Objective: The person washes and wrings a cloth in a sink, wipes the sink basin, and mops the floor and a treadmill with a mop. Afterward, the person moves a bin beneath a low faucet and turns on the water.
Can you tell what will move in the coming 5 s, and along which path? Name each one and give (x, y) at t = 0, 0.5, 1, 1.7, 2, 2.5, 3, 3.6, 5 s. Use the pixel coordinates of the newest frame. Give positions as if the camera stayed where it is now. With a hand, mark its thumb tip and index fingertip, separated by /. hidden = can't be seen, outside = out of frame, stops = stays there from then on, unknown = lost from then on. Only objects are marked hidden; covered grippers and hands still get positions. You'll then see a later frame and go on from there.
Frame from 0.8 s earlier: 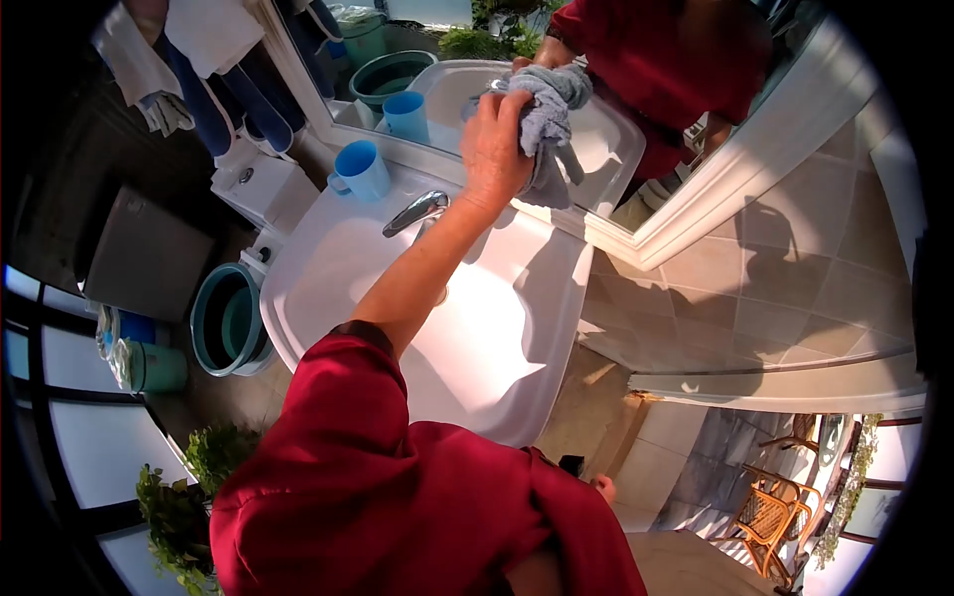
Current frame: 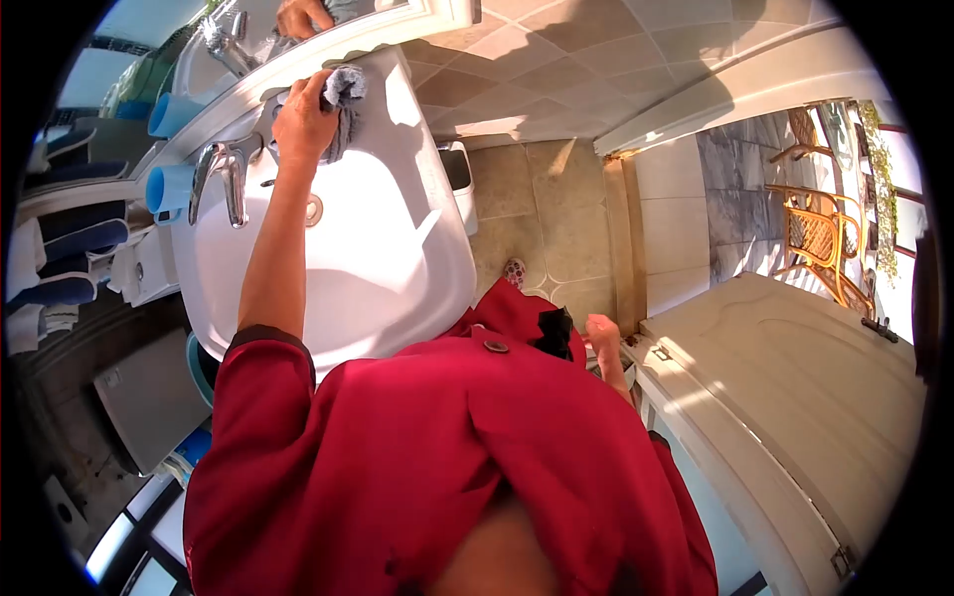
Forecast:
grey cloth: (338, 107) (390, 284) (321, 262) stops
left hand: (328, 100)/(332, 71) (374, 290)/(384, 259) (364, 326)/(350, 298) (371, 329)/(362, 315) (373, 330)/(366, 319) (371, 327)/(369, 322) (370, 327)/(370, 322) (359, 312)/(357, 317) (356, 327)/(362, 321)
right hand: (587, 323)/(586, 318) (600, 325)/(597, 324) (602, 290)/(599, 286) (581, 303)/(580, 294) (590, 350)/(592, 350) (594, 393)/(592, 399) (605, 392)/(603, 397) (601, 366)/(603, 367) (405, 170)/(409, 145)

